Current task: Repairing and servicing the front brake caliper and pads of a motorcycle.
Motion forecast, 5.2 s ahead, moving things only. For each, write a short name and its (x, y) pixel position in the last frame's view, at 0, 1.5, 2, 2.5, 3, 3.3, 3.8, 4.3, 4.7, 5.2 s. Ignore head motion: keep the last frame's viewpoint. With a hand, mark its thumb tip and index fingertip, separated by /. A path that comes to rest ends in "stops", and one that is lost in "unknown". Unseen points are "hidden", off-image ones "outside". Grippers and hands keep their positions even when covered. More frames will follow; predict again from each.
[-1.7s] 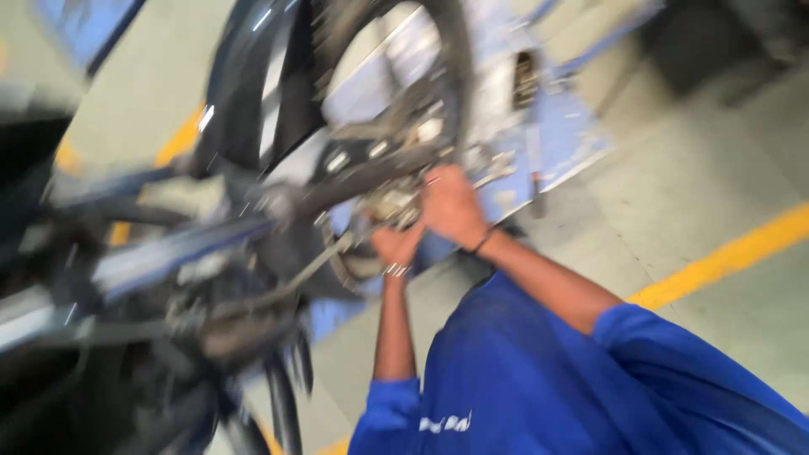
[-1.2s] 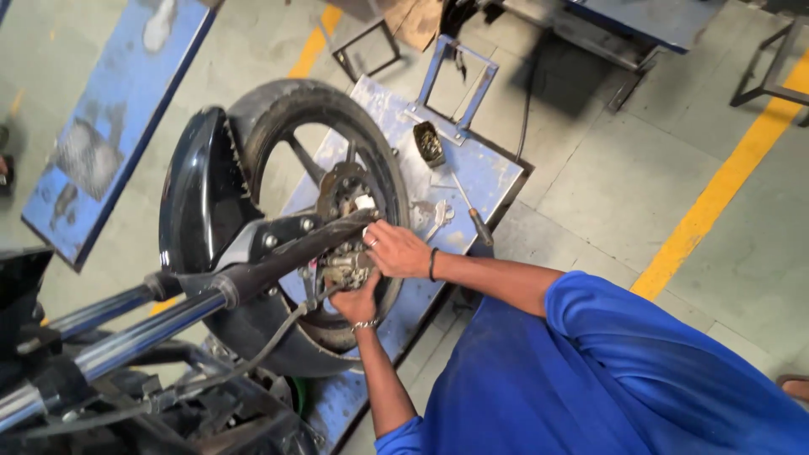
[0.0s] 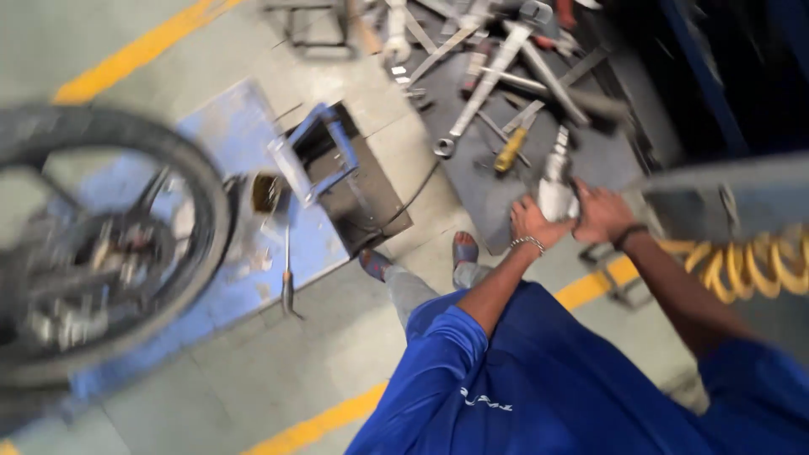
silver pneumatic impact wrench: (556, 192) (159, 336) (130, 335) (138, 332) (125, 343) (104, 346) (96, 348) (100, 342) stops
left hand: (578, 223)/(529, 200) (141, 304)/(153, 289) (112, 300)/(123, 286) (115, 290)/(132, 287) (96, 302)/(120, 295) (73, 311)/(97, 295) (67, 311)/(90, 296) (79, 299)/(97, 293) (82, 297)/(104, 288) (64, 308)/(82, 293)
right hand: (578, 228)/(577, 176) (200, 319)/(145, 308) (182, 317)/(128, 301) (196, 311)/(174, 291) (189, 323)/(141, 303) (177, 323)/(127, 302) (170, 322)/(127, 299) (173, 315)/(151, 298) stops

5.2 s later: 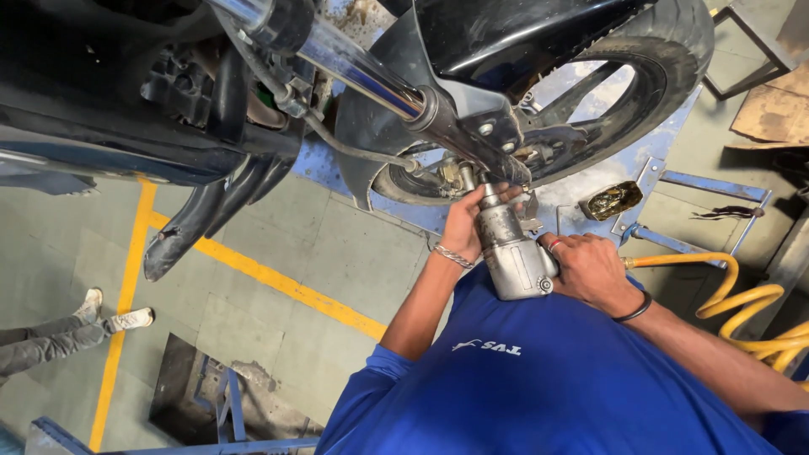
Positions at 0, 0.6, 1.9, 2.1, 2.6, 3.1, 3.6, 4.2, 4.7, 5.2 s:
silver pneumatic impact wrench: (512, 255) (513, 251) (515, 262) (513, 258) (511, 252) (513, 250) (515, 256) (541, 268) (804, 393) outside
left hand: (481, 184)/(504, 187) (488, 185)/(497, 188) (488, 206)/(502, 212) (483, 200)/(500, 202) (488, 196)/(498, 198) (479, 199)/(503, 196) (478, 196)/(502, 193) (481, 188)/(501, 194) (718, 289)/(704, 294) outside
right hand: (549, 270)/(547, 244) (546, 271)/(545, 243) (542, 293)/(538, 245) (544, 285)/(537, 237) (549, 285)/(540, 237) (548, 275)/(552, 245) (541, 273)/(548, 246) (541, 280)/(547, 258) (771, 412)/outside outside

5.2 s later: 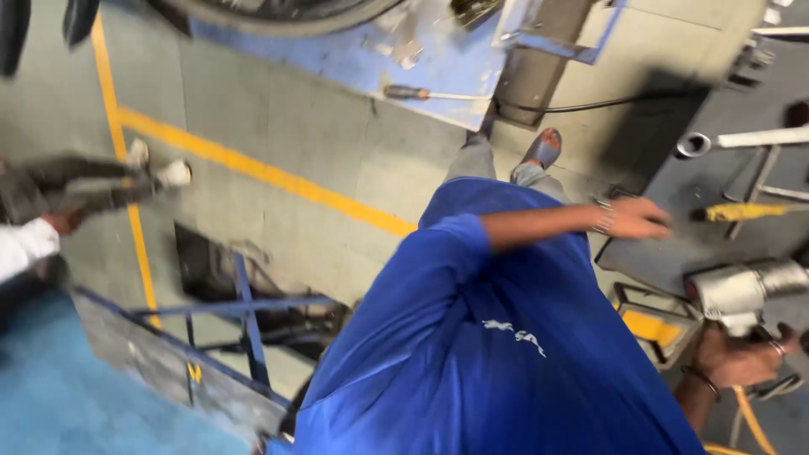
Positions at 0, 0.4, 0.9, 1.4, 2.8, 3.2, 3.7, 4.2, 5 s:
silver pneumatic impact wrench: (743, 293) (688, 268) hidden hidden hidden hidden hidden hidden hidden
left hand: (669, 235)/(671, 222) (409, 88)/(406, 79) (320, 146)/(319, 143) (292, 153)/(297, 153) (209, 6)/(215, 21) (216, 9)/(219, 21) (216, 13)/(219, 25) (228, 13)/(242, 12) (217, 6)/outside
right hand: (736, 309)/outside (581, 131)/(591, 118) (430, 49)/(429, 44) (455, 24)/(456, 12) (230, 8)/(238, 10) (229, 10)/(233, 10) (243, 13)/(250, 13) (244, 11)/(262, 15) (263, 14)/(275, 16)

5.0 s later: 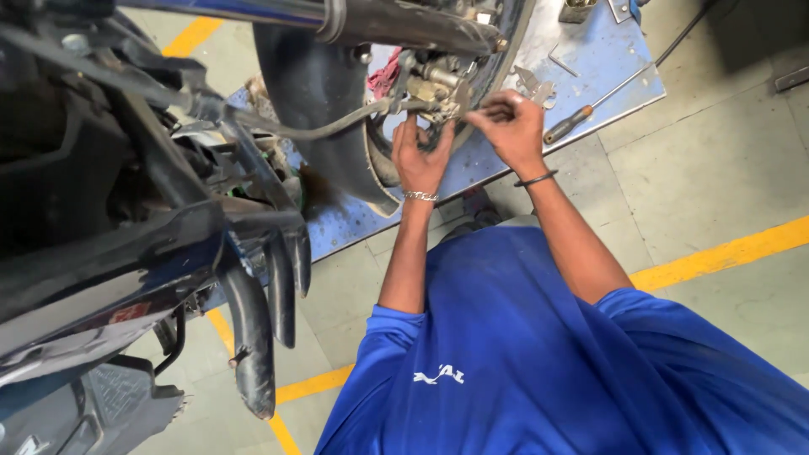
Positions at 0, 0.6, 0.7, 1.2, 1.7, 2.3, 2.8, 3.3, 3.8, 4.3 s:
long screwdriver with black and orange handle: (595, 105) (594, 103) (573, 119) (529, 173) (530, 168) (539, 166) (549, 148) (545, 154) stops
left hand: (450, 124)/(420, 109) (446, 122)/(414, 110) (448, 123)/(415, 110) (445, 127)/(411, 106) (447, 126)/(412, 106) (461, 132)/(467, 129) (463, 124)/(466, 122) (465, 123)/(467, 121) (503, 120)/(514, 124) (510, 121)/(523, 121)
right hand: (470, 116)/(483, 107) (579, 118)/(589, 123) (569, 151)/(582, 144) (551, 204)/(562, 181) (557, 197)/(565, 176) (568, 191)/(572, 167) (602, 166)/(608, 147) (592, 172)/(610, 144) (618, 163)/(605, 156) (617, 168)/(614, 165)

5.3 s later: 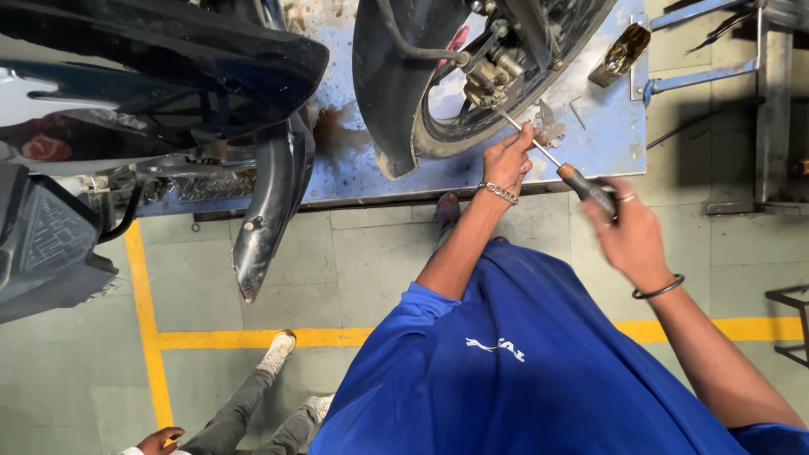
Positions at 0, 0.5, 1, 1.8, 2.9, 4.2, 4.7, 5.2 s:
long screwdriver with black and orange handle: (559, 166) (557, 170) (600, 229) (609, 187) (585, 169) (578, 142) (579, 142) (569, 149)
left hand: (527, 126)/(538, 136) (492, 149)/(492, 138) (480, 157)/(492, 159) (495, 108)/(505, 102) (497, 105)/(509, 102) (528, 109)/(531, 104) (545, 113)/(549, 115) (551, 117)/(556, 117)
right hand: (593, 196)/(597, 187) (579, 194)/(583, 205) (630, 261)/(638, 245) (637, 223)/(653, 202) (603, 199)/(611, 182) (617, 175)/(624, 150) (626, 177)/(631, 158) (631, 176)/(610, 184)

